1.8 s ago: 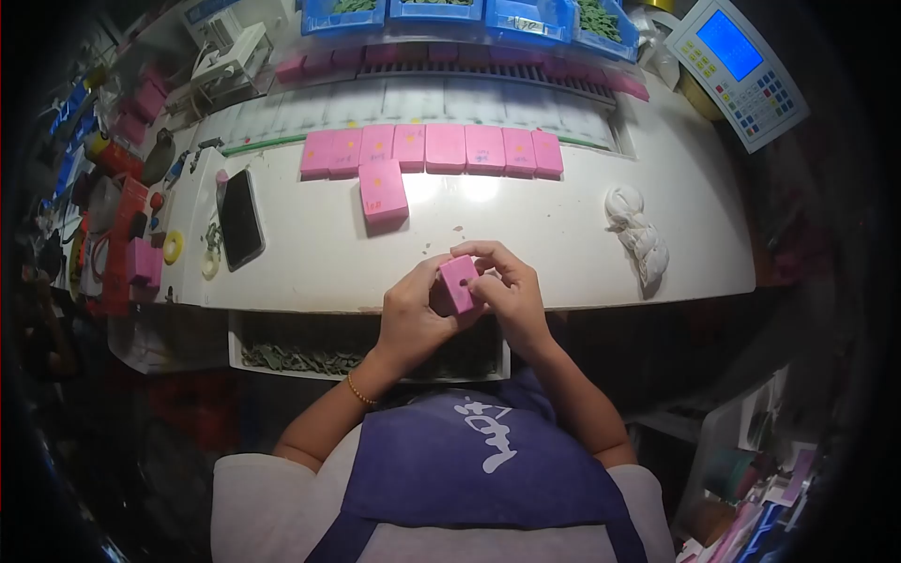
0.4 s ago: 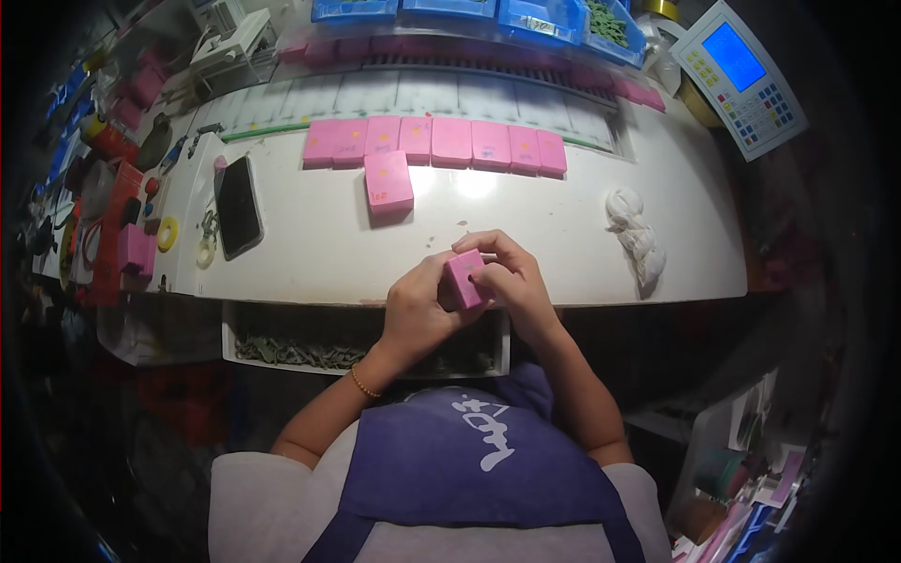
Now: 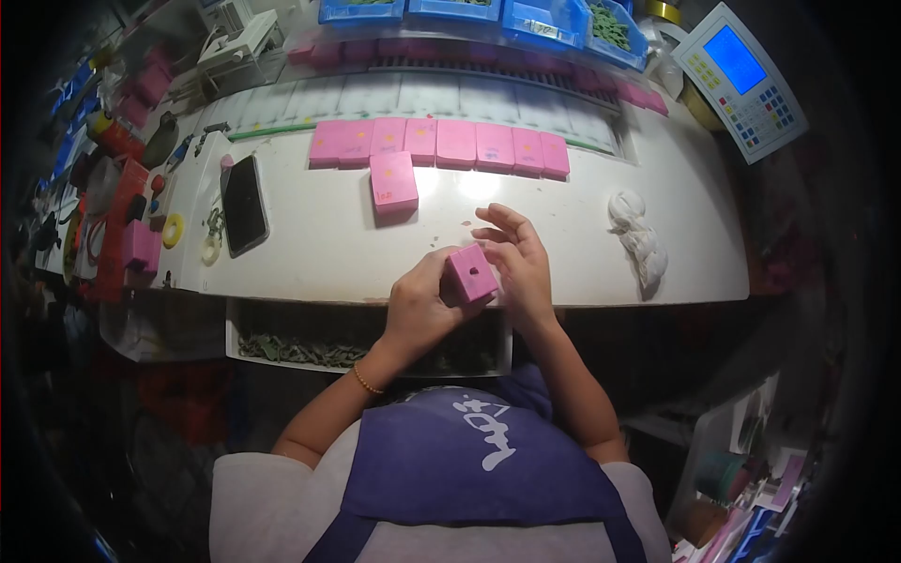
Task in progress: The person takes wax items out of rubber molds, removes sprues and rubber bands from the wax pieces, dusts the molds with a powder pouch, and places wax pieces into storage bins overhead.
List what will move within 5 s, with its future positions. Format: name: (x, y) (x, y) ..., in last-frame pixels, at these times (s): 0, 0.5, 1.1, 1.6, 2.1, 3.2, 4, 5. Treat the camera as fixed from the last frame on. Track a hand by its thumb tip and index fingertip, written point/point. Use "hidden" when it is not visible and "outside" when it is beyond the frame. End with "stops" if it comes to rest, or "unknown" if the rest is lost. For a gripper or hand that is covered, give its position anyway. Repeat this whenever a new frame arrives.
pink rubber mold: (472, 274) (469, 268) (469, 274) (469, 272) (464, 272) hidden (487, 264) (495, 268)
left hand: (486, 296)/(465, 253) (487, 298)/(461, 253) (488, 296)/(467, 246) (487, 294)/(464, 257) (481, 289)/(463, 255) (481, 288)/(464, 241) (474, 262)/(474, 230) (482, 261)/(486, 231)
right hand: (489, 247)/(482, 213) (462, 283)/(464, 245) (553, 200)/(558, 182) (503, 303)/(509, 269) (478, 300)/(486, 245) (507, 194)/(462, 246) (499, 295)/(500, 233) (501, 301)/(510, 238)

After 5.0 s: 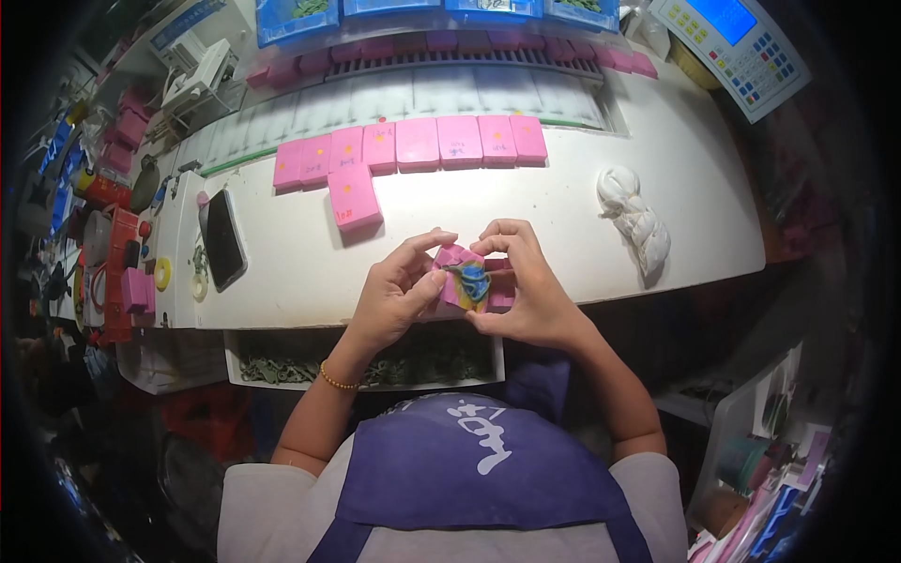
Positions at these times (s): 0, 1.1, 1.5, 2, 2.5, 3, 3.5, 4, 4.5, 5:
pink rubber mold: (462, 279) (462, 282) (453, 282) (446, 284) (446, 282) (444, 273) (442, 270) (450, 275) (454, 295) (450, 272)
blue and yellow mold core: (473, 283) (474, 292) (468, 292) (474, 294) (515, 211) (483, 193) stops
green wax piece: (460, 272) (466, 278) (458, 278) (460, 282) (507, 199) (481, 183) stops
white cloth powder pouch: (633, 220) (633, 220) (633, 220) (633, 220) (633, 220) (633, 220) (633, 220) (616, 205) (450, 254) (597, 226)
left hand: (445, 274)/(450, 238) (443, 281)/(454, 245) (439, 281)/(450, 246) (439, 291)/(453, 245) (439, 288)/(439, 245) (428, 274)/(429, 250) (461, 303)/(401, 224) (479, 327)/(412, 217) (473, 322)/(419, 214) (463, 296)/(416, 210)
right hand: (473, 313)/(473, 244) (468, 320)/(470, 255) (461, 310)/(466, 255) (470, 326)/(467, 262) (500, 248)/(493, 198) (460, 264)/(457, 253) (477, 285)/(475, 249) (628, 240)/(613, 193) (519, 285)/(461, 266) (612, 255)/(591, 217)

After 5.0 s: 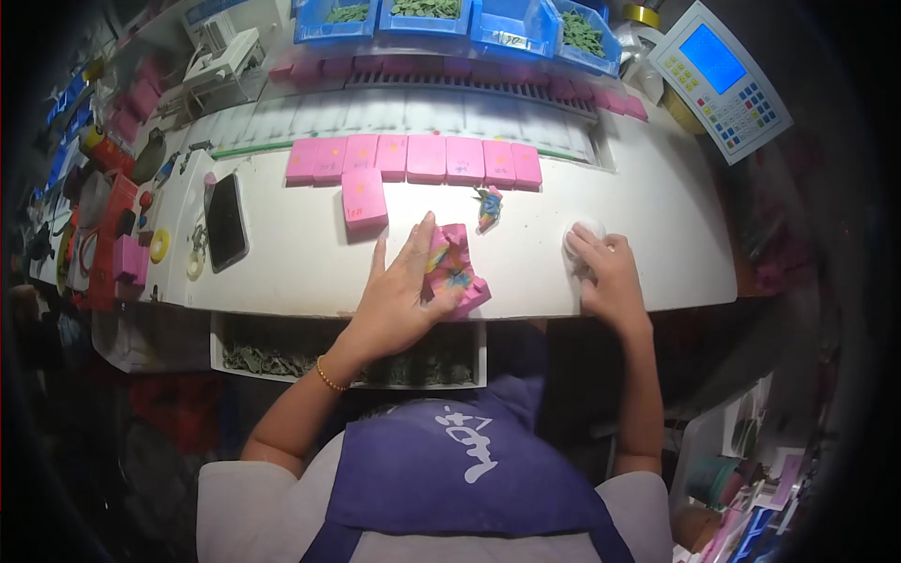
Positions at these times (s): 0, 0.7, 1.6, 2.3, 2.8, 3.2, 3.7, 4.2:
blue and yellow mold core: (489, 208) (492, 207) (491, 289) (480, 288) (490, 292) (494, 291) (497, 285) (498, 282)
green wax piece: (486, 198) (484, 204) (506, 287) (501, 285) (504, 305) (506, 305) (506, 299) (506, 296)
white cloth powder pouch: (583, 245) (611, 264) stops
left hand: (462, 295)/(425, 215) (441, 260)/(436, 253) (473, 281)/(492, 265) (481, 305)/(493, 280) (489, 318)/(500, 313) (487, 318)/(491, 319) (493, 315)/(489, 308) (485, 310)/(483, 300)
right hand: (593, 274)/(577, 239) (484, 231)/(499, 189) (520, 298)/(517, 284) (507, 303)/(518, 264) (501, 317)/(508, 300) (505, 313)/(512, 303) (514, 309)/(518, 296) (512, 307)/(516, 294)

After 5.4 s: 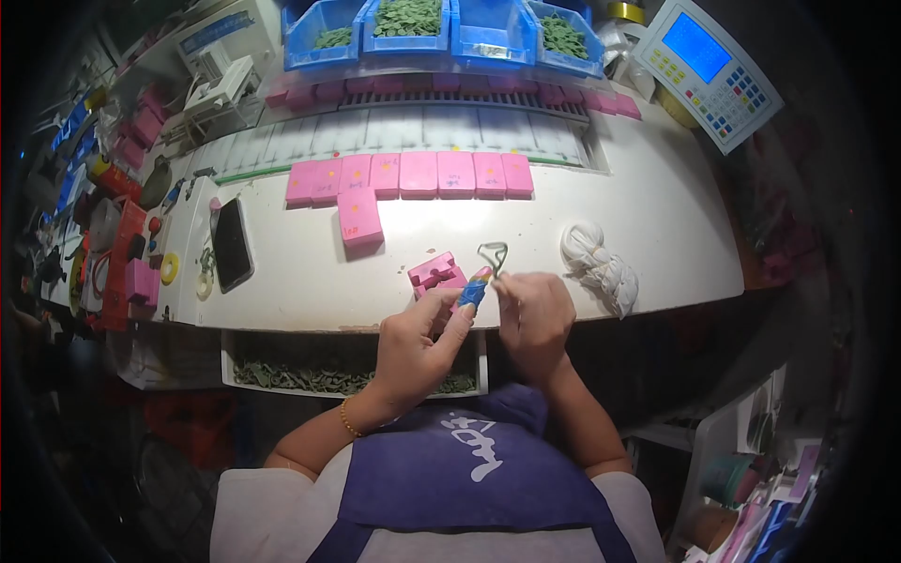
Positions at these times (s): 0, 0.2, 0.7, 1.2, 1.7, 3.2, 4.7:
blue and yellow mold core: (474, 290) (470, 296) (435, 264) (454, 262) (448, 245) (457, 295) (409, 266)
green wax piece: (493, 258) (496, 228) stops
white cloth powder pouch: (600, 266) (600, 266) (588, 240) (489, 296) (467, 312) (602, 229) (602, 229)
left hand: (465, 310)/(464, 300) (460, 311)/(470, 308) (430, 279)/(440, 277) (453, 281)/(461, 275) (449, 274)/(452, 254) (464, 313)/(446, 277) (412, 275)/(411, 254)
right hand: (497, 284)/(505, 282) (509, 246)/(513, 240) (593, 268)/(588, 221) (497, 314)/(492, 237) (489, 340)/(474, 273) (437, 334)/(474, 254) (399, 288)/(421, 226)

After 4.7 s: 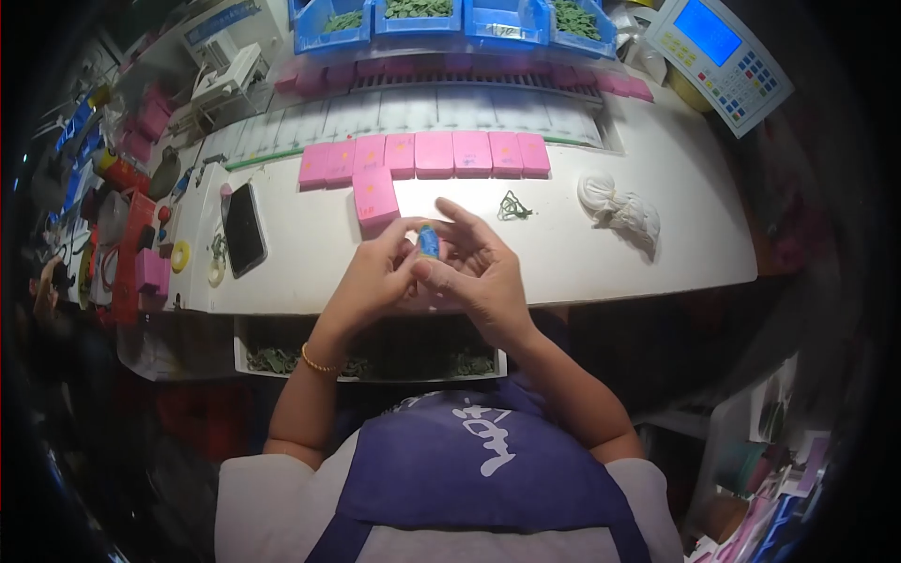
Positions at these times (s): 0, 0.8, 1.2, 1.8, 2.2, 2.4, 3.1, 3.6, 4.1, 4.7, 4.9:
pink rubber mold: hidden (420, 268) (440, 291) (446, 323) (423, 266) (377, 247) (346, 87) (244, 96) stops
blue and yellow mold core: (428, 243) (454, 279) hidden hidden hidden hidden hidden hidden hidden hidden hidden
green wax piece: (512, 207) (512, 207) (512, 207) (512, 207) (512, 207) (512, 207) (519, 219) (521, 212) (509, 235) (508, 248) (502, 255)
left hand: (431, 253)/(429, 233) (451, 304)/(458, 236) (451, 322)/(470, 283) (440, 363)/(484, 316) (438, 312)/(431, 246) (396, 279)/(374, 224) (362, 106)/(332, 86) (418, 206)/(420, 199) (486, 259)/(490, 252) (489, 264)/(490, 267) (494, 268)/(485, 268)
right hand: (419, 264)/(440, 203) (461, 306)/(447, 230) (464, 338)/(437, 263) (480, 356)/(462, 299) (492, 284)/(493, 245) (530, 227)/(537, 207) (532, 224)/(532, 228) (524, 221)/(507, 217) (515, 242)/(492, 235) (510, 250)/(490, 237) (502, 258)/(490, 247)

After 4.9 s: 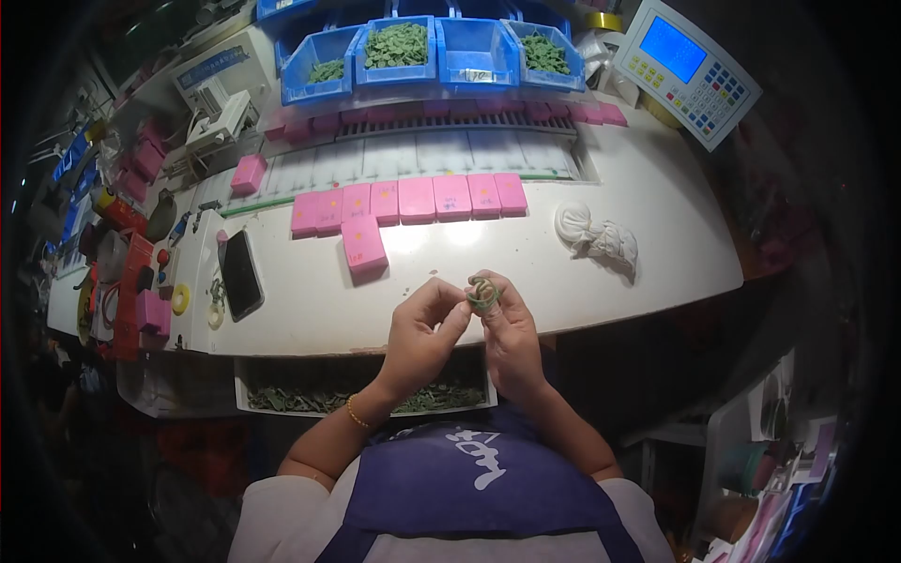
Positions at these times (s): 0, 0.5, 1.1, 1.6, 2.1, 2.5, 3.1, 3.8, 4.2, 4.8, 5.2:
pink rubber mold: (363, 245) (363, 245) (363, 245) (363, 245) (363, 245) (376, 249) (395, 298) (406, 307) (418, 306) (415, 304) (427, 315)
green wax piece: (481, 294) (483, 267) (511, 150) (442, 3) hidden hidden hidden hidden hidden hidden hidden
left hand: (473, 307)/(465, 307) (426, 370)/(420, 370) (362, 304)/(367, 292) (365, 303)/(368, 289) (363, 296)/(364, 286) (349, 295)/(345, 285) (423, 318)/(392, 288) (429, 322)/(401, 294) (433, 322)/(407, 292) (437, 320)/(406, 295) (450, 331)/(419, 304)
right hand: (481, 297)/(469, 288) (496, 280)/(494, 283) (530, 172)/(517, 162) (444, 8)/(451, 9) (402, 67)/(393, 57) (370, 283)/(363, 214) (440, 381)/(436, 368) (420, 312)/(402, 283) (431, 304)/(412, 281) (444, 352)/(436, 336) (439, 340)/(431, 292)

